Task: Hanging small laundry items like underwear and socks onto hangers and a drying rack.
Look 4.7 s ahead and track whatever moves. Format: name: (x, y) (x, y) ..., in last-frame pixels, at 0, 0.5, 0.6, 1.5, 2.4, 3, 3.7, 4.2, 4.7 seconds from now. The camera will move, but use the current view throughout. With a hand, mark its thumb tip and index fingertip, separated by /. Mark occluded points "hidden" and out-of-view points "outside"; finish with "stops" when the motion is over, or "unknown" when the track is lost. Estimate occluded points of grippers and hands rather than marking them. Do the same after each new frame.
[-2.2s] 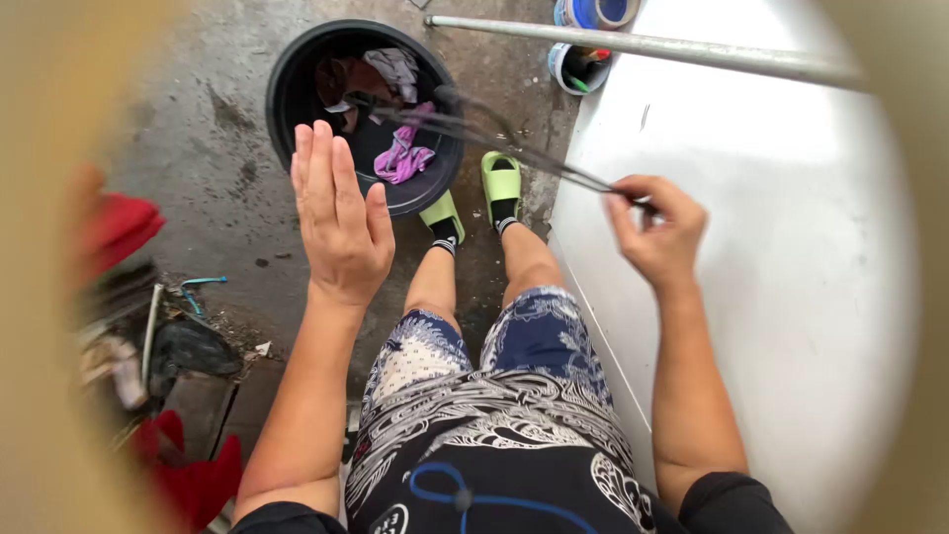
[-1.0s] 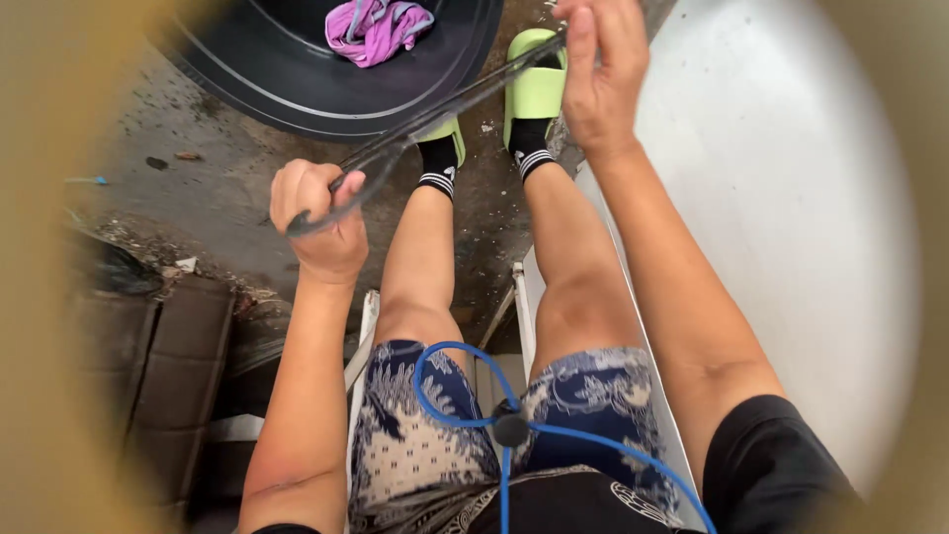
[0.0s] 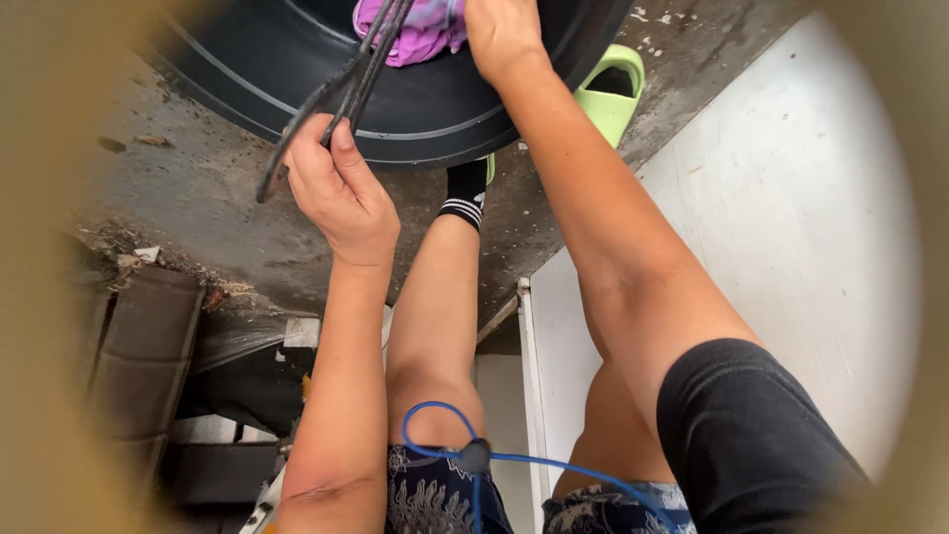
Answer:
black plastic hanger: (360, 67) (441, 63) (460, 63) outside outside outside outside outside outside
pink underwear with grey trim: (455, 57) (477, 108) (492, 151) outside outside outside outside outside outside
left hand: (340, 127)/(330, 117) (368, 155)/(344, 139) (386, 172)/(368, 167) outside outside outside outside outside outside

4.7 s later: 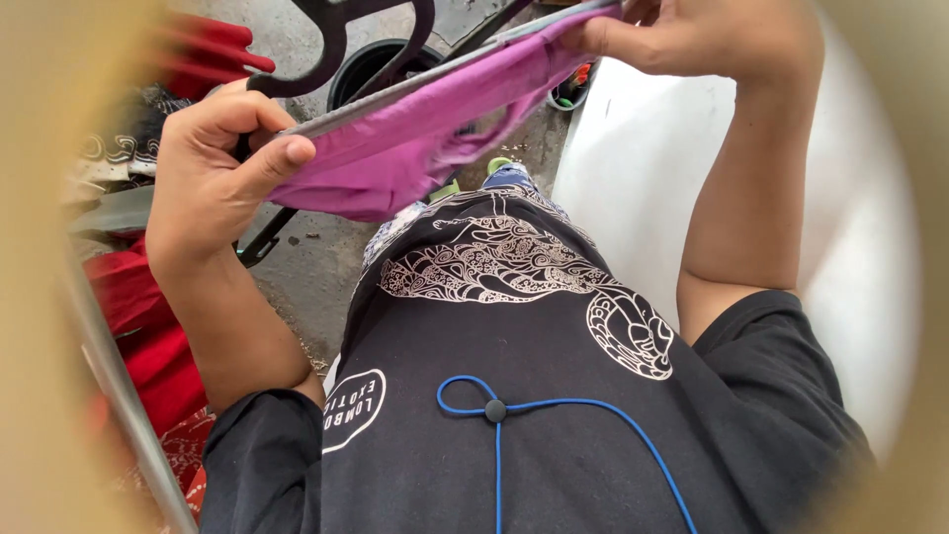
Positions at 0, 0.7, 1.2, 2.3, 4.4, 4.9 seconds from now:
black plastic hanger: (378, 59) (372, 89) (357, 58) (447, 12) (504, 16) (516, 34)
pink underwear with grey trim: (415, 133) (448, 122) (409, 109) (499, 63) (455, 84) (466, 117)
left hand: (314, 149)/(292, 154) (317, 190)/(317, 164) (318, 167)/(309, 153) (425, 66)/(456, 86) unknown
right hand: (579, 40)/(611, 30) (609, 9)/(619, 14) (553, 21)/(555, 6) outside (585, 12)/(618, 7) (616, 34)/(647, 25)

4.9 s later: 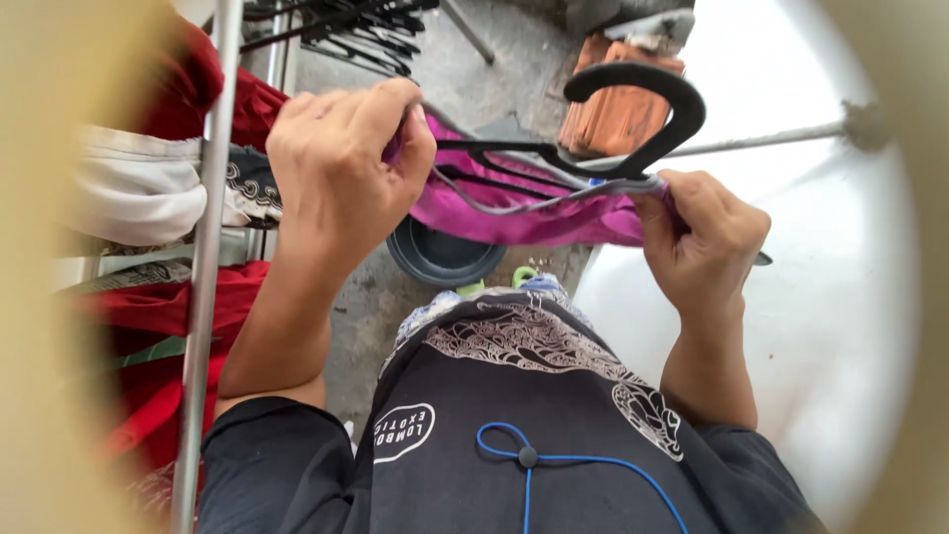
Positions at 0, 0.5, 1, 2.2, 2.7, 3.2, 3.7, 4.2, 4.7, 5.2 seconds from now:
black plastic hanger: (578, 168) (603, 146) (585, 156) (524, 156) (463, 139) (404, 236) (333, 349) (356, 476) outside outside
pink underwear with grey trim: (534, 212) (545, 197) (533, 192) (526, 210) (474, 187) (450, 243) (433, 286) (449, 351) (311, 391) (287, 392)
left hand: (402, 110)/(402, 107) (340, 90)/(335, 77) (360, 91)/(345, 73) (368, 217)/(359, 160) (296, 244)/(280, 232) (284, 353)/(264, 345) (260, 467)/(236, 475) outside outside outside
right hand: (634, 179)/(655, 178) (693, 163)/(718, 167) (668, 172)/(700, 182) (609, 134)/(629, 128) (602, 108)/(598, 59) (526, 163)/(492, 151) (418, 268)/(405, 298) (416, 436)/(422, 424) outside outside

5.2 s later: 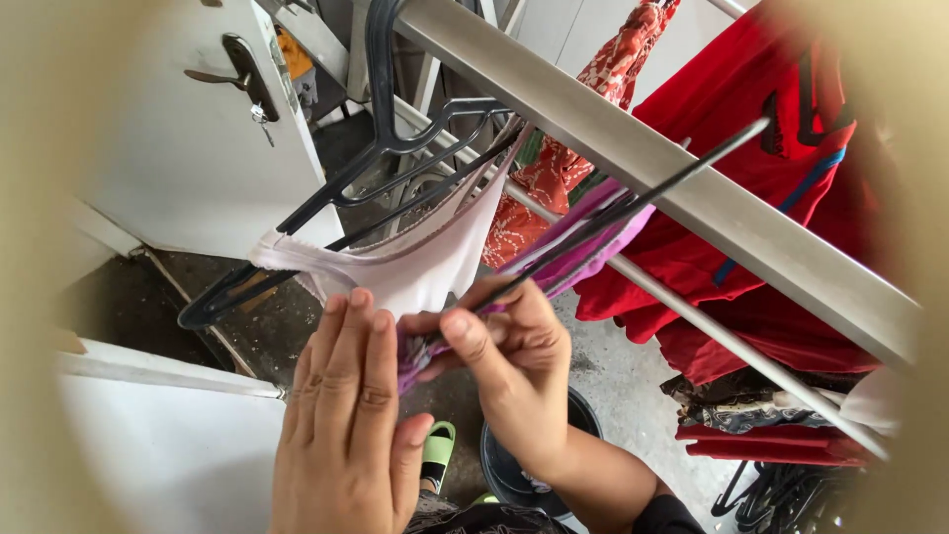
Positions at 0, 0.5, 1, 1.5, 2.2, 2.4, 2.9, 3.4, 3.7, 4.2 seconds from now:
black plastic hanger: (541, 264) (543, 231) (521, 214) (499, 197) hidden hidden hidden hidden hidden hidden
pink underwear with grey trim: (564, 255) (540, 249) (535, 236) (411, 203) (411, 203) (411, 203) hidden hidden hidden hidden
left hand: (425, 409)/(382, 315) (499, 377)/(462, 295) (504, 340)/(469, 257) (532, 337)/(505, 245) outside outside outside outside outside (668, 490)/(700, 488)
right hand: (457, 317)/(462, 302) (463, 284)/(463, 276) (464, 276)/(489, 207) (448, 286)/(469, 202) (769, 500)/(854, 475) outside outside outside outside (616, 508)/(656, 516)

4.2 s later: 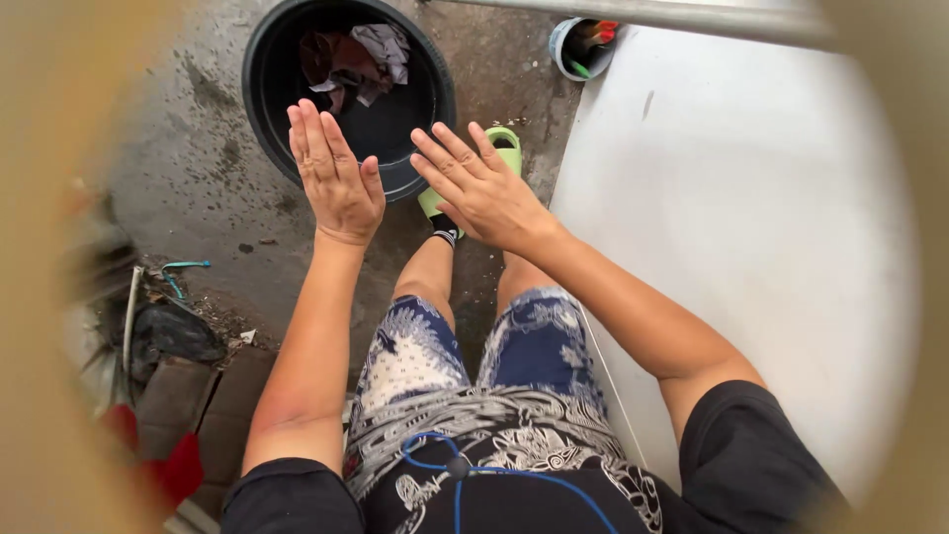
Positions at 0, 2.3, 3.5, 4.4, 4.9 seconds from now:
brown bra: (338, 64) hidden (457, 187) (445, 180) (470, 135)
left hand: (370, 158)/(325, 113) (364, 127)/(332, 114) (442, 235)/(434, 202) (356, 155)/(334, 115) (413, 204)/(427, 201)
right hand: (442, 205)/(412, 154) (381, 144)/(398, 126) (494, 183)/(477, 149) (504, 255)/(467, 188) (488, 230)/(490, 144)

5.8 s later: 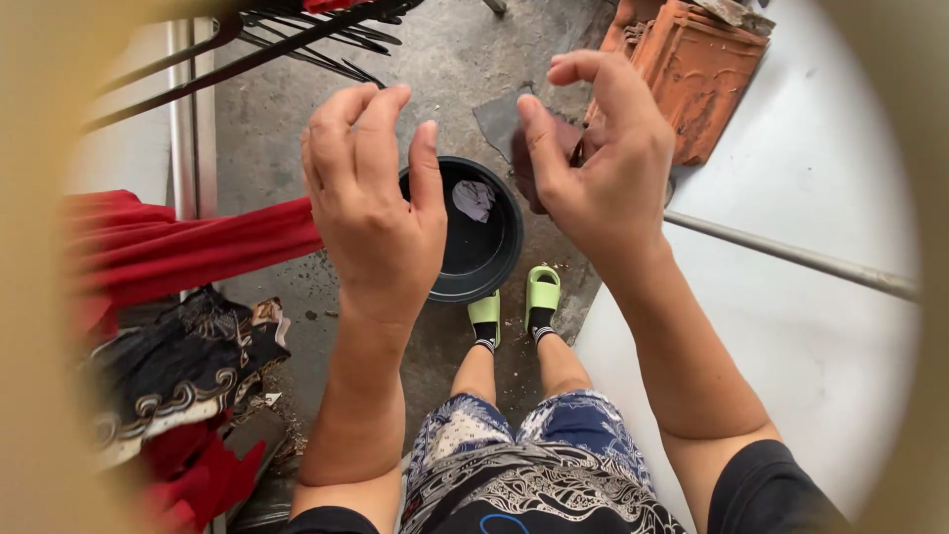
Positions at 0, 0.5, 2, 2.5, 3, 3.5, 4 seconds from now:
brown bra: (541, 156) (559, 117) outside (671, 187) (727, 333) (759, 376) (728, 376)
black plastic hanger: hidden hidden outside (464, 93) (570, 208) (634, 286) (650, 310)
left hand: (419, 129)/(396, 103) (419, 59)/(395, 25) (435, 0)/outside (440, 121)/(411, 100) (513, 236)/(441, 199) (522, 264)/(508, 256) (549, 303)/(535, 298)
right hand: (531, 103)/(555, 80) (578, 71)/(603, 56) outside (700, 168)/(707, 158) (770, 330)/(775, 329) (810, 346)/(825, 352) (763, 363)/(870, 347)

